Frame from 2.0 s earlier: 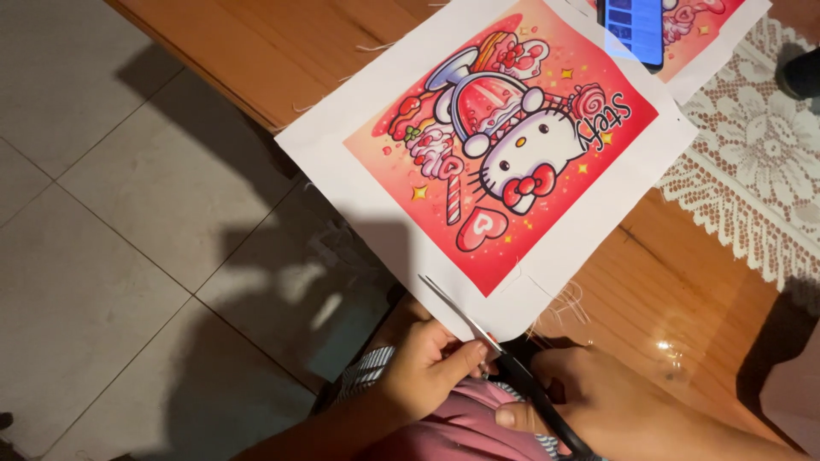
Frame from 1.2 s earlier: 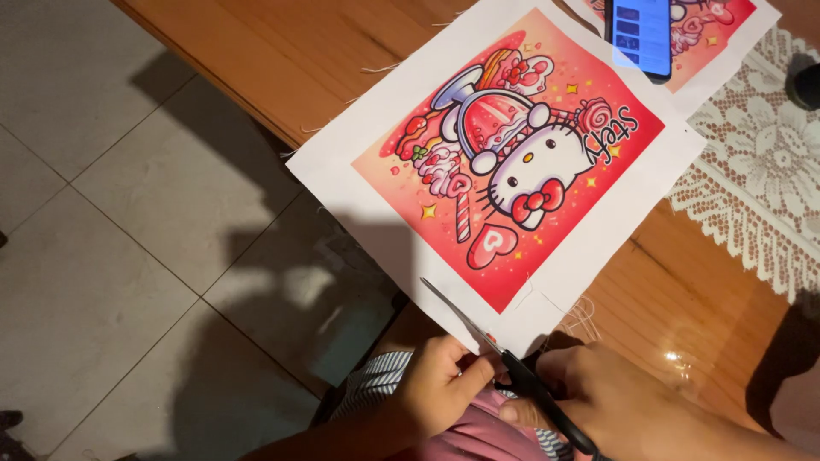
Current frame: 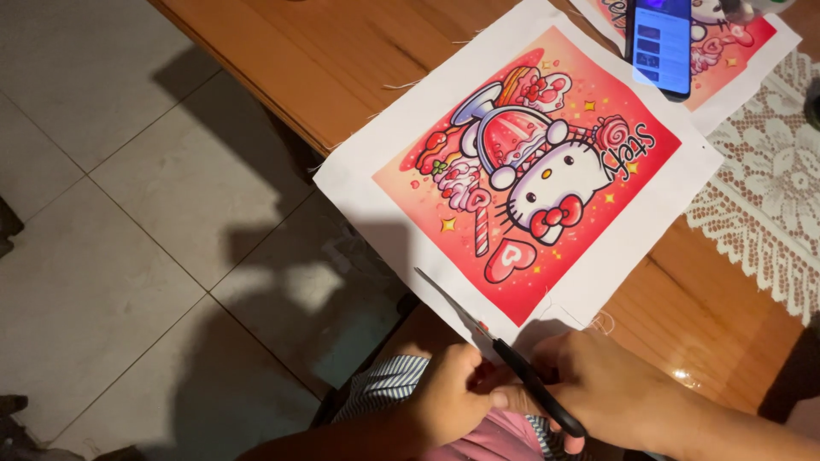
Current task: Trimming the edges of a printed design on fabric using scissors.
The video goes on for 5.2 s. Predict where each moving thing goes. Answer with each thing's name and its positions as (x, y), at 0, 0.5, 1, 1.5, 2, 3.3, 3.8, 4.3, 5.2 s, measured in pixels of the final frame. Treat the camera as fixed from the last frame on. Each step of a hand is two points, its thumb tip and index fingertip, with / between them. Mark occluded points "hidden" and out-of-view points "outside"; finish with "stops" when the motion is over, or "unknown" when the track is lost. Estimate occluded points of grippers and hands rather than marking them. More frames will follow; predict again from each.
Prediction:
Hello Kitty printed fabric panel: (525, 173) (527, 173) (533, 173) (540, 177) stops
black-handled scissors: (489, 336) (481, 325) (475, 313) (466, 303) (450, 293) (423, 263) (415, 253) (409, 241) (389, 221)
white fabric strip: hidden hidden hidden hidden hidden hidden (462, 324) (452, 314) (444, 307)
left hand: (500, 388)/(499, 385) (496, 378)/(489, 389) (526, 374)/(532, 389) (528, 380)/(542, 399) (518, 376)/(525, 395) (527, 378)/(524, 398) (527, 382)/(526, 402) (528, 387)/(526, 397) (525, 388)/(523, 396)
right hand: (492, 399)/(505, 407) (482, 387)/(494, 398) (476, 379)/(523, 397) (471, 365)/(518, 384) (445, 357)/(507, 374) (417, 318)/(471, 328) (410, 306)/(471, 322) (402, 294)/(469, 322) (382, 273)/(438, 273)

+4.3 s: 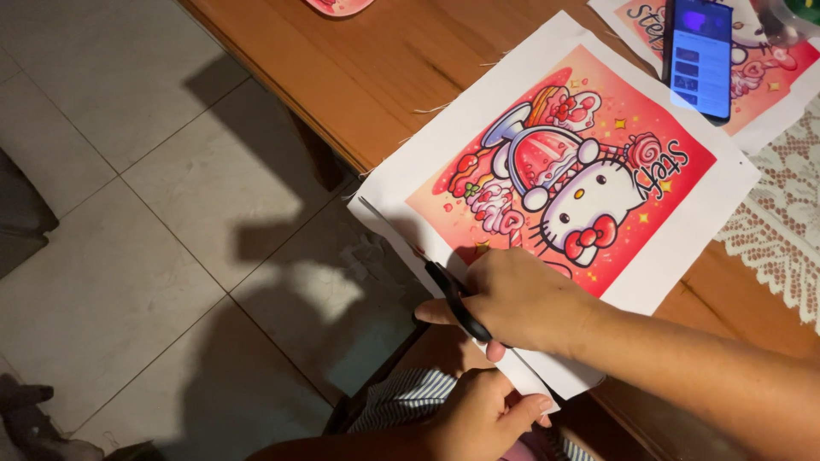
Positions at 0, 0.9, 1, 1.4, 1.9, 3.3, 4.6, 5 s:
Hello Kitty printed fabric panel: (560, 192) (556, 192) (557, 192) (560, 193) (561, 195) (545, 201) (556, 236) (533, 231)
black-handled scissors: (424, 257) (404, 238) (401, 236) (398, 228) (396, 220) (592, 135) (615, 153) outside
white fabric strip: (466, 325) (458, 319) (459, 320) (459, 321) (506, 368) hidden hidden hidden
left hand: (545, 400)/(542, 410) (541, 401)/(539, 409) (543, 401)/(540, 410) (543, 405)/(542, 416) (529, 396)/(529, 400) (385, 216)/(389, 196) (531, 400)/(514, 365) (519, 402)/(513, 385)
right hand: (417, 310)/(485, 339) (398, 289)/(453, 290) (393, 287)/(449, 290) (391, 281)/(442, 279) (401, 280)/(443, 272) (620, 197)/(634, 184) (617, 206)/(644, 158) (804, 293)/outside

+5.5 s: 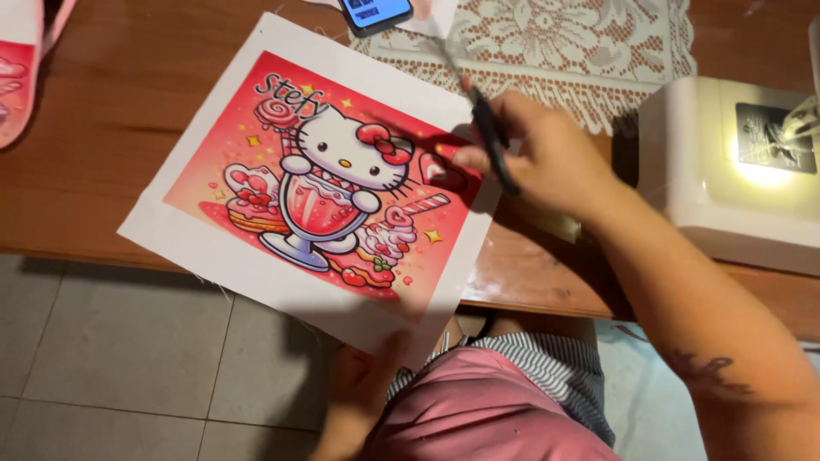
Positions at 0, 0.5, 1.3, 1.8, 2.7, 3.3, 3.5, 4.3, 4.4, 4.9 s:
Hello Kitty printed fabric panel: (325, 186) (321, 193) (312, 201) (310, 200) (303, 204) (305, 211) (304, 216) (315, 216) stops
black-handled scissors: (471, 95) (530, 121) (467, 368) (466, 371) (466, 370) (462, 375) (462, 377) (455, 374) (457, 373) (445, 372)
left hand: (403, 335)/(402, 317) (399, 331)/(400, 324) (406, 349)/(409, 344) (412, 352)/(413, 364) (412, 356)/(418, 363) (415, 366)/(424, 377) (413, 371)/(422, 387) (419, 376)/(424, 385) (421, 375)/(426, 386) (419, 379)/(426, 365)
right hand: (463, 159)/(491, 131) (492, 201)/(504, 174) (491, 437)/(504, 416) (483, 435)/(522, 409) (483, 433)/(531, 410) (478, 444)/(523, 416) (478, 442)/(521, 417) (467, 433)/(512, 415) (469, 431)/(514, 414) (458, 436)/(502, 412)

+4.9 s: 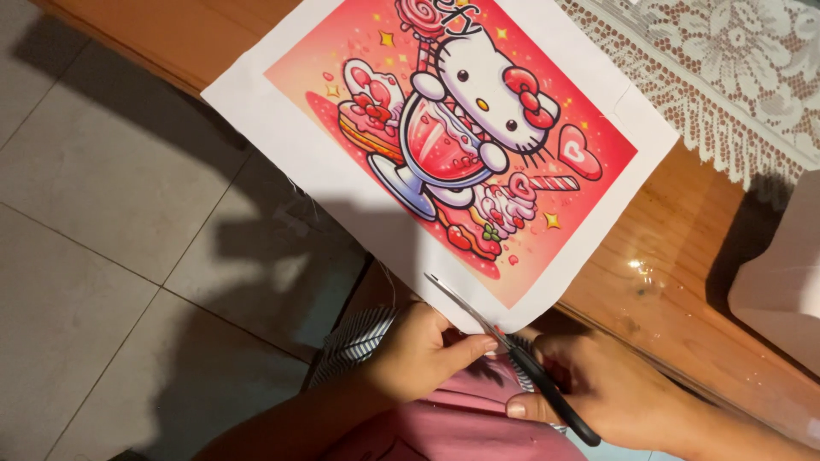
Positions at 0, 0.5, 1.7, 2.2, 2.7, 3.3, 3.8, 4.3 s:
black-handled scissors: (504, 339) (494, 327) (469, 306) (465, 299) (459, 298) (450, 293) (441, 287) (432, 273)
left hand: (494, 340)/(505, 328) (487, 338)/(504, 314) (491, 333)/(497, 323) (462, 322)/(468, 294) (427, 292)/(442, 284) (422, 287)/(434, 282) (427, 292)/(434, 297) (427, 293)/(433, 293)
right hand: (507, 407)/(557, 396) (497, 397)/(548, 387) (468, 377)/(465, 356) (467, 363)/(470, 349) (460, 371)/(493, 359) (452, 359)/(497, 358) (443, 351)/(493, 353) (428, 345)/(494, 337)

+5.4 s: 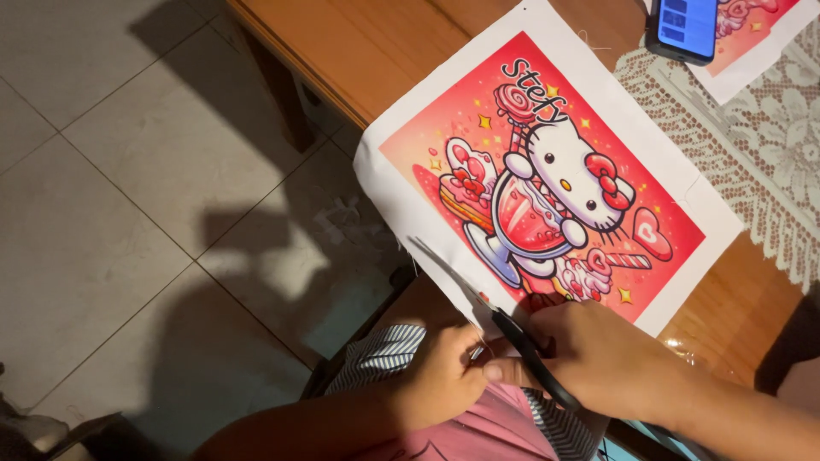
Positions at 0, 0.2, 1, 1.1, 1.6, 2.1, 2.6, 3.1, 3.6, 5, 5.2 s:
black-handled scissors: (489, 306) (484, 300) (477, 288) (476, 288) (460, 279) (447, 272) (441, 263) (432, 256) (424, 249) (396, 237) (389, 236)
left hand: (490, 360)/(509, 340) (489, 355)/(497, 353) (500, 342)/(500, 347) (494, 348)/(493, 352) (493, 350)/(483, 364) (499, 348)/(505, 348) (506, 349)/(506, 352) (511, 350)/(517, 355) (512, 349)/(515, 355) (514, 349)/(506, 363) (513, 349)/(519, 356)
right hand: (487, 371)/(538, 377) (483, 366)/(534, 373) (480, 348)/(537, 358) (492, 345)/(541, 356) (500, 339)/(518, 344) (442, 336)/(511, 340) (478, 321)/(503, 330) (427, 318)/(500, 318) (421, 308)/(493, 313) (394, 299)/(463, 306) (388, 299)/(464, 298)

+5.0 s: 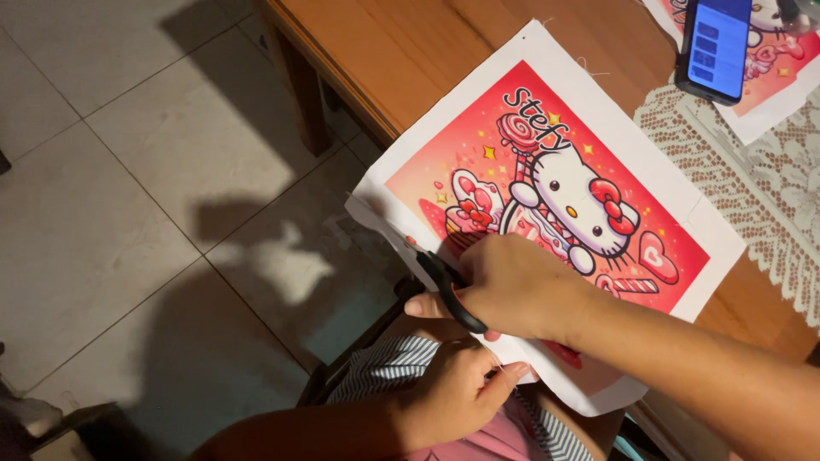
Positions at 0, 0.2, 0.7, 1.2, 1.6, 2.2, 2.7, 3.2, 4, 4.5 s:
Hello Kitty printed fabric panel: (546, 228) (543, 228) (545, 230) (545, 229) (541, 230) (552, 222) (548, 210) (552, 198) (570, 204) (570, 200)
black-handled scissors: (415, 247) (409, 245) (401, 241) (396, 236) (390, 232) (389, 275) (558, 132) (568, 134) (567, 136) (498, 148)
left hand: (523, 367)/(514, 380) (522, 367)/(527, 375) (522, 371)/(525, 377) (523, 368)/(526, 371) (525, 368)/(530, 375) (460, 318)/(451, 319) (389, 222)/(418, 219) (376, 207)/(395, 209) (393, 224)/(397, 218) unknown
right hand: (409, 307)/(477, 320) (403, 307)/(478, 312) (395, 305)/(470, 309) (390, 295)/(461, 298) (387, 293)/(453, 297) (447, 316)/(453, 292) (580, 196)/(610, 161) (589, 192)/(616, 153) (586, 194)/(615, 157) (498, 199)/(521, 156)

